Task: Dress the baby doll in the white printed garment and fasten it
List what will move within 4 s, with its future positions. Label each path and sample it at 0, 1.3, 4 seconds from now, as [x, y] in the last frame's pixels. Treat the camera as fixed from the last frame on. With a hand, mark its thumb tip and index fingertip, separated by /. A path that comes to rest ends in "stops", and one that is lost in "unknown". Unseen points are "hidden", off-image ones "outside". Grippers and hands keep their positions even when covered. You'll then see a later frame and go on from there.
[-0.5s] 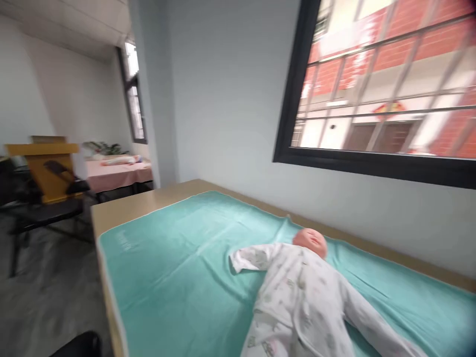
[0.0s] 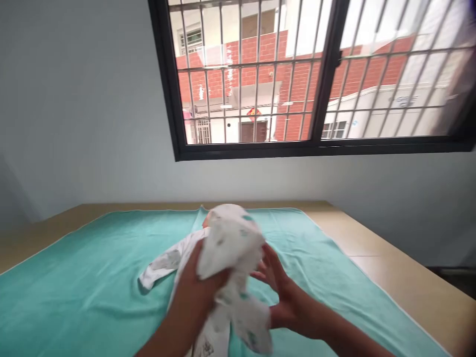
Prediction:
white baby pants with teal print: [231, 243] [340, 276] [340, 276]
white baby top with teal print: [239, 288] [395, 312] [395, 312]
left hand: [250, 268]/[242, 241] [201, 257]/[208, 248] unknown
right hand: [257, 310]/[254, 246] [227, 231]/[231, 239] [267, 218]/[269, 213]

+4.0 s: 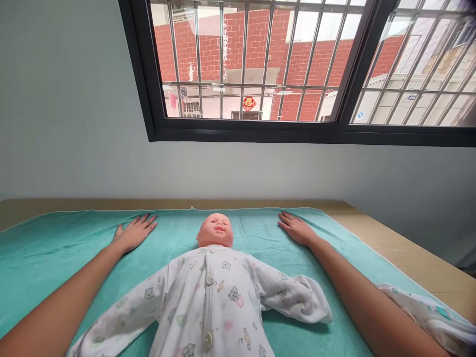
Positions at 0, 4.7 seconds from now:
right hand: [279, 222]/[279, 215] outside/[455, 334]

